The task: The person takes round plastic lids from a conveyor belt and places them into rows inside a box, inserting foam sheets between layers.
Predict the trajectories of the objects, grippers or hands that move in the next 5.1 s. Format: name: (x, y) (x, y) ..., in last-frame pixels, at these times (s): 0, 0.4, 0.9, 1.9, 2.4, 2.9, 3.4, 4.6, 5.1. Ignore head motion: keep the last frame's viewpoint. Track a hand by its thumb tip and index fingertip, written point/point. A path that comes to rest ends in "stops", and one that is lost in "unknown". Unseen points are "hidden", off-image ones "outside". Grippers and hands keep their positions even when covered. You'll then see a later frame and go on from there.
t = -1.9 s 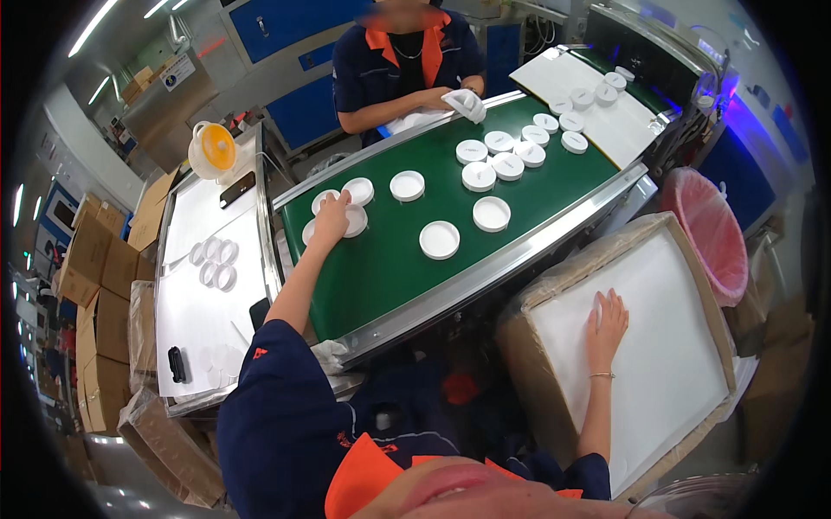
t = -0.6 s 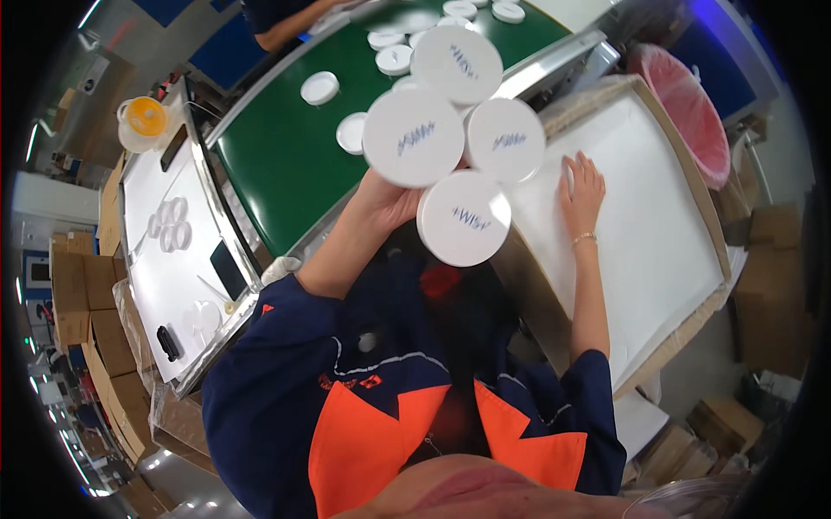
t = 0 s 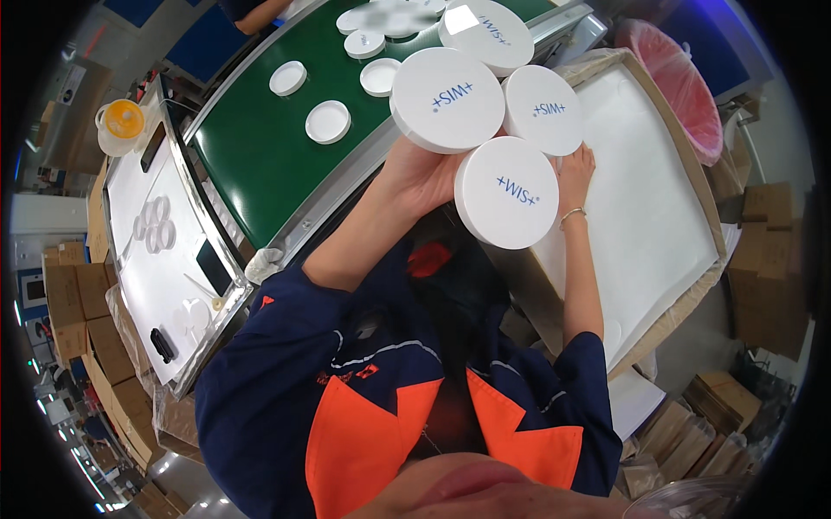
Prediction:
bunch of four white lids: (493, 119) (580, 173) (541, 171) (543, 222) stops
bunch of three white lids: (331, 93) (331, 93) (331, 93) (331, 93) (300, 120) (295, 118) (308, 128) (437, 99) (499, 108)
left hand: (438, 90)/(491, 93) (562, 175)/(583, 169) (522, 174)/(532, 155) (320, 131)/(328, 102) (303, 134)/(296, 131) (286, 120)/(281, 105) (313, 136)/(333, 109) (415, 97)/(455, 93) (473, 102)/(510, 101)
right hand: (553, 154)/(556, 136) (638, 163)/(642, 152) (564, 165)/(566, 166) (603, 220)/(598, 214) (635, 189)/(627, 192) stops

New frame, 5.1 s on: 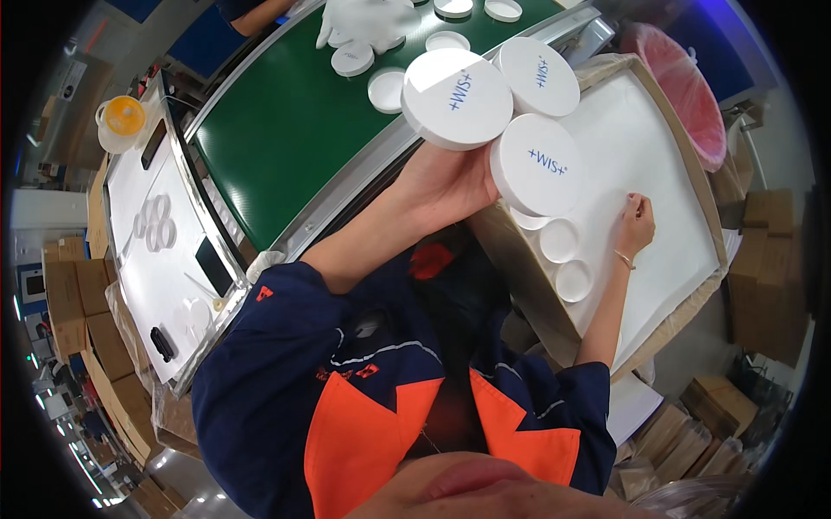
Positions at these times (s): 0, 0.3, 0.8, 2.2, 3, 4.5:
bunch of three white lids: (508, 114) (596, 160) (564, 180) hidden (552, 187) (552, 187)
left hand: (480, 107)/(517, 106) (598, 163)/(596, 152) (557, 197)/(567, 183) outside (413, 273)/(409, 285) (217, 170)/(201, 161)
right hand: (638, 194)/(629, 197) (639, 199)/(631, 201) (637, 195)/(632, 196) (639, 194)/(631, 196) (633, 193)/(632, 190) (587, 299)/(611, 281)

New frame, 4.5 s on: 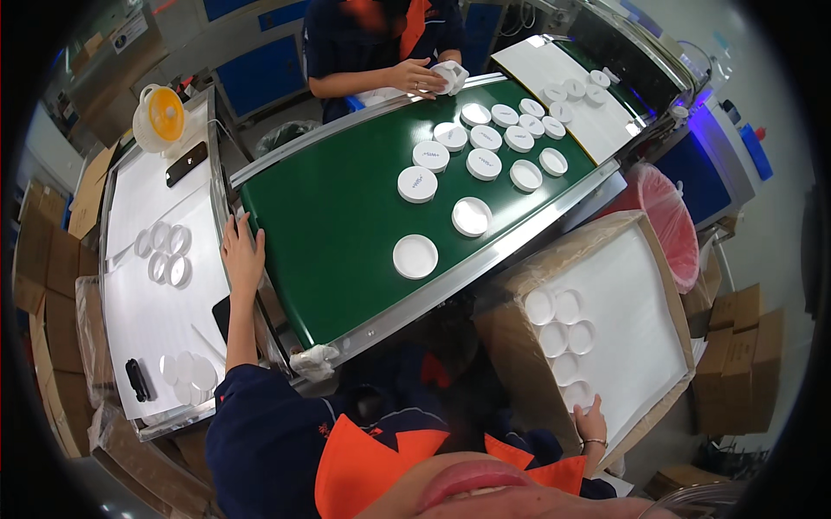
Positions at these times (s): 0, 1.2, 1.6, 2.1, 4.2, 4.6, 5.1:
bunch of three white lids: (471, 215) (448, 236) (431, 232) (441, 217) (589, 253) (593, 274) (600, 298)
right hand: (577, 409)/(598, 394) (418, 255)/(418, 233) (408, 247)/(393, 221) (431, 219)/(413, 199) (568, 268)/(580, 250) (595, 281)/(601, 275) (621, 317)/(625, 321)

